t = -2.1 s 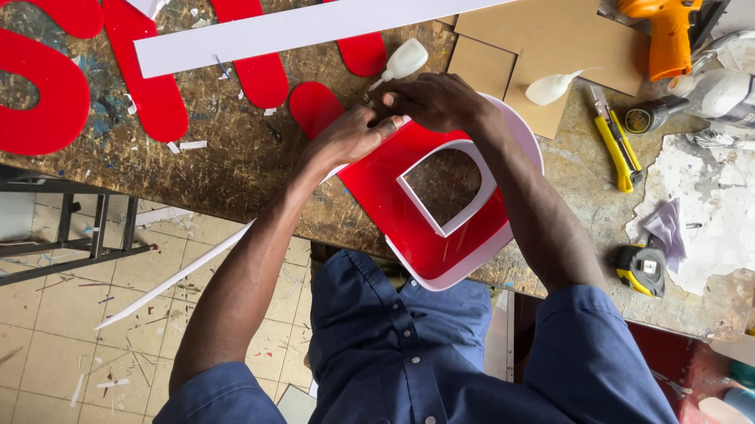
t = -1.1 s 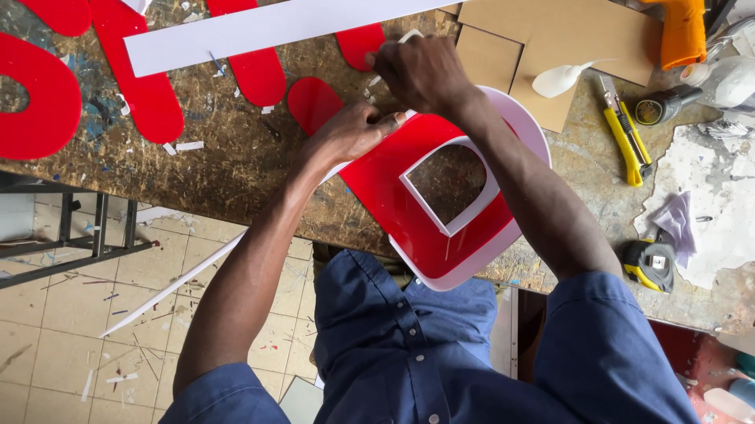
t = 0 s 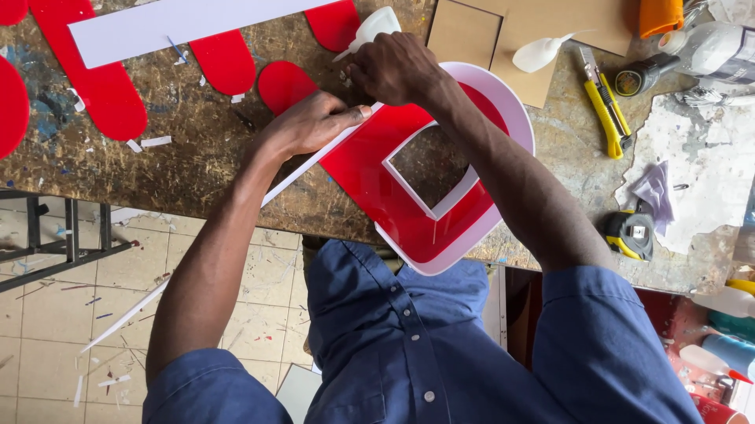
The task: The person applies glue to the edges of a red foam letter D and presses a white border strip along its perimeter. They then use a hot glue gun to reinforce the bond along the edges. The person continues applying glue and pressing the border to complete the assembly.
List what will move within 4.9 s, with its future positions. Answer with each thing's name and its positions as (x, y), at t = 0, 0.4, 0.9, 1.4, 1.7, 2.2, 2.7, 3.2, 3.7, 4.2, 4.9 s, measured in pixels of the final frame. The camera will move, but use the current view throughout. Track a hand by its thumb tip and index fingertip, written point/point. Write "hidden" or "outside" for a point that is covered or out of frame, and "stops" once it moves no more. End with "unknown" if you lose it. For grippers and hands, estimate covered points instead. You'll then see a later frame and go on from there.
red letter with white inner border: (387, 144) (386, 142) (385, 142) (385, 143) (387, 143) (387, 142) (391, 150) (392, 152) (393, 151) (431, 168) (434, 174)
long white border strip: (376, 108) (375, 107) (375, 105) (377, 106) (378, 104) (378, 103) (376, 122) (380, 117) (384, 119) (424, 133) (422, 135)
glue bottle with long thin nozzle: (537, 54) (537, 54) (537, 54) (537, 54) (537, 54) (537, 54) (537, 54) (537, 54) (518, 84) (542, 115) (493, 115)
left hand: (369, 112)/(326, 124) (371, 109)/(329, 123) (369, 107)/(333, 130) (372, 111)/(332, 132) (370, 112)/(332, 134) (371, 111)/(334, 134) (376, 118)/(344, 139) (380, 117)/(333, 135) (381, 119)/(345, 140) (420, 140)/(385, 161) (418, 138)/(384, 162)
right hand: (349, 64)/(382, 84) (354, 65)/(383, 81) (349, 72)/(375, 84) (352, 75)/(375, 84) (356, 67)/(383, 84) (363, 56)/(392, 72) (329, 91)/(348, 107) (571, 60)/(592, 48) (503, 109)/(502, 64) (531, 111)/(540, 107) (472, 113)/(480, 80)

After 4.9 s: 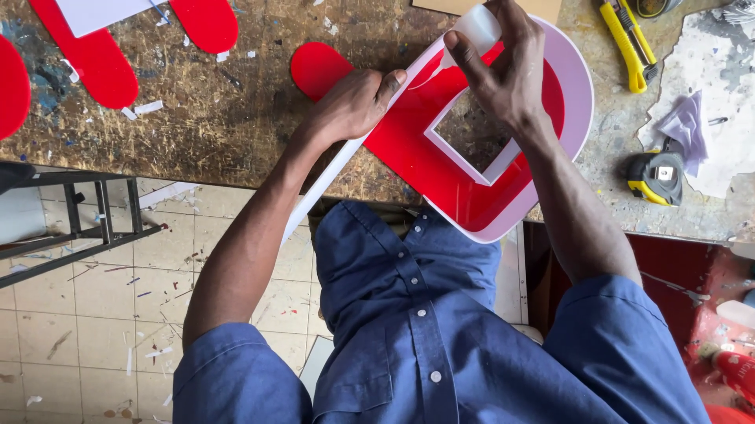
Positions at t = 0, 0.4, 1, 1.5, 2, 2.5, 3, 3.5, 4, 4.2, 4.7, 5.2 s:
long white border strip: (408, 75) (406, 74) (406, 74) (410, 77) (412, 75) (412, 75) (410, 76) (413, 73) (415, 73) (408, 78) (400, 88) (397, 91)
glue bottle with long thin nozzle: (474, 33) (467, 36) (463, 40) (469, 35) (483, 23) outside outside outside stops
left hand: (402, 78)/(373, 111) (400, 75)/(366, 99) (399, 71)/(360, 97) (406, 79)/(367, 100) (408, 85)/(365, 100) (410, 84)/(370, 106) (407, 77)/(382, 78) (409, 79)/(367, 101) (411, 81)/(369, 100) (404, 86)/(381, 115) (401, 91)/(380, 116) (402, 91)/(382, 109)
right hand: (450, 33)/outside (440, 42)/(457, 12) (438, 51)/(454, 17) (441, 44)/(459, 3) (455, 25)/outside outside outside outside (420, 10)/outside (381, 30)/(375, 11) (376, 57)/(378, 58) (379, 54)/(376, 59)

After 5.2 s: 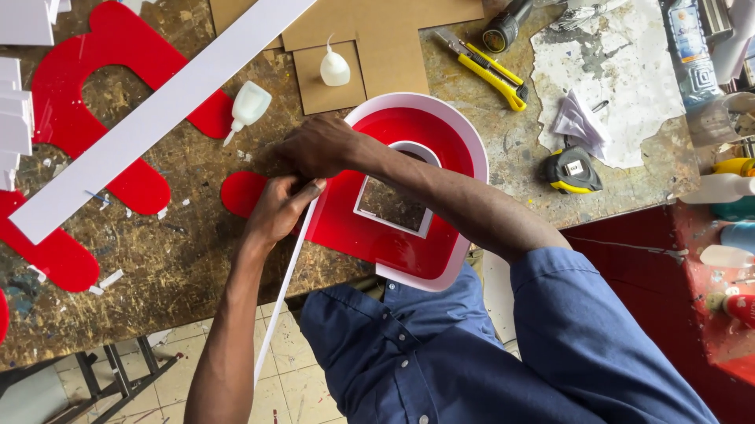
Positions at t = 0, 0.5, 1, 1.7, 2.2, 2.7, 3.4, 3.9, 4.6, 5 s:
long white border strip: (319, 186) (320, 183) (320, 181) (326, 171) (326, 172) (328, 175) (325, 174) (325, 175) (326, 180) (325, 182)
right hand: (290, 165)/(291, 167) (294, 164)/(292, 165) (298, 161)/(296, 164) (301, 154)/(321, 155) (295, 153)/(315, 148) (292, 153)/(311, 146) (290, 144)/(306, 139) (294, 153)/(302, 141) (285, 156)/(310, 163) (288, 163)/(311, 157)

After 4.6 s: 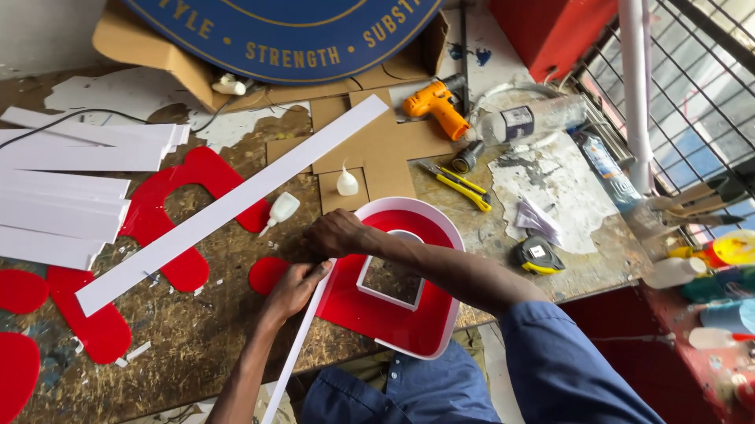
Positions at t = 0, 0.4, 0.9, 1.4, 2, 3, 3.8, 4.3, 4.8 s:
black corded heating tool: hidden hidden hidden hidden hidden (135, 173) (135, 173) (135, 173) (150, 177)
left hand: (324, 267)/(321, 290) (323, 270)/(316, 296) (315, 269)/(311, 298) (324, 263)/(300, 282) (320, 268)/(312, 295) (324, 266)/(317, 294) (319, 261)/(310, 286) (197, 223)/(174, 217) (172, 207)/(158, 222)
right hand: (300, 239)/(319, 247) (302, 248)/(320, 245) (303, 244)/(318, 240) (299, 235)/(317, 235) (302, 240)/(314, 238) (307, 243)/(319, 239) (286, 239)/(296, 235) (282, 249)/(290, 244) (285, 248)/(284, 244)

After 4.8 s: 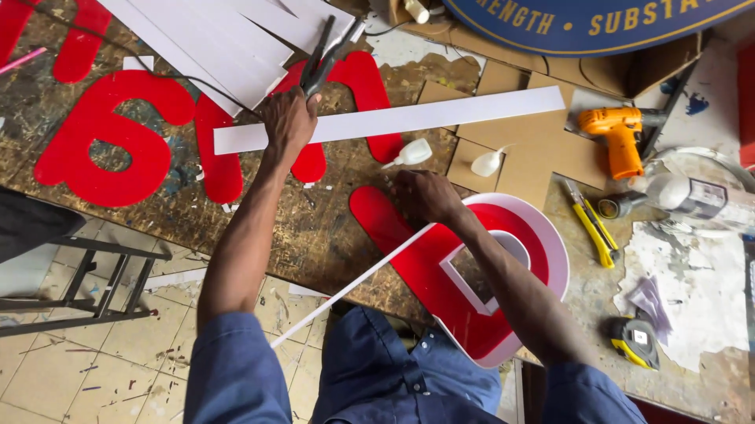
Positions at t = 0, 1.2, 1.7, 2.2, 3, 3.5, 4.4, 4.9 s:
red letter with white inner border: (440, 249) (440, 247) (434, 239) (428, 244) (427, 253) (424, 247) stops
long white border strip: (432, 225) (419, 232) (413, 232) (414, 224) (422, 236) (416, 229) stops
black corded heating tool: (321, 61) (482, 150) (453, 157) (421, 149) (412, 141) (403, 140) (403, 142) (405, 151)
left hand: (319, 97)/(300, 104) (418, 239)/(412, 244) (406, 241)/(395, 249) (408, 235)/(398, 242) (399, 267)/(412, 240) (409, 245)/(412, 235) (405, 239)/(412, 233) (407, 234)/(417, 232)
right hand: (399, 191)/(398, 187) (467, 138)/(468, 122) (430, 185)/(441, 163) (421, 207)/(430, 198) (436, 185)/(450, 183) (429, 187)/(440, 184) (425, 192)/(437, 189) (430, 205)/(440, 192)

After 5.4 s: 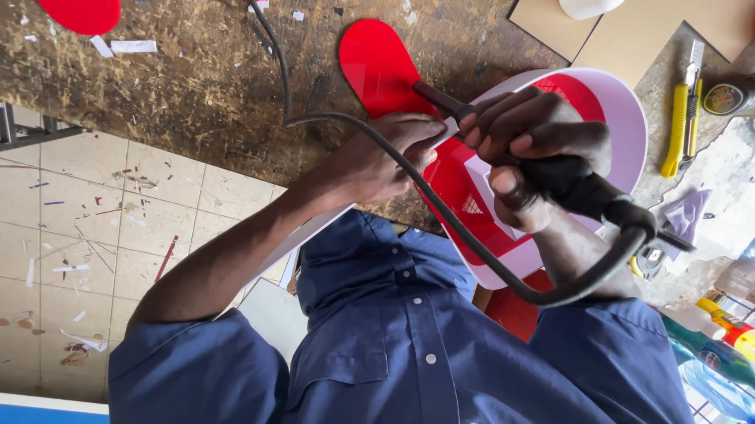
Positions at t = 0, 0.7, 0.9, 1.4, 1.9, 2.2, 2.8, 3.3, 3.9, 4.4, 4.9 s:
red letter with white inner border: (454, 163) (459, 168) (461, 164) (452, 152) (454, 149) (459, 149) (467, 157) (455, 166) (459, 158) (479, 153) (439, 146)
long white border strip: (448, 130) (451, 144) (453, 133) (441, 125) (447, 122) (452, 119) (454, 127) (445, 135) (461, 131) (473, 105) (438, 94)
black corded heating tool: (537, 165) (559, 192) (572, 193) (554, 146) (553, 141) (561, 149) (569, 172) (537, 190) (540, 191) (480, 57) (438, 8)
left hand: (431, 151)/(446, 133) (435, 154)/(446, 135) (431, 157)/(430, 160) (425, 158)/(431, 140) (436, 160)/(436, 132) (433, 150)/(443, 140) (432, 156)/(447, 140) (425, 160)/(438, 154) (458, 128)/(455, 131) (460, 131)/(442, 124) (422, 105)/(403, 107)
right hand: (503, 180)/(530, 150) (500, 198)/(522, 161) (515, 193)/(538, 164) (535, 154)/(563, 135) (543, 160)/(571, 144) (548, 162)/(579, 144) (534, 178)/(559, 157) (497, 192)/(521, 167) (481, 191)/(495, 165) (573, 165)/(583, 134) (498, 215)/(522, 186)

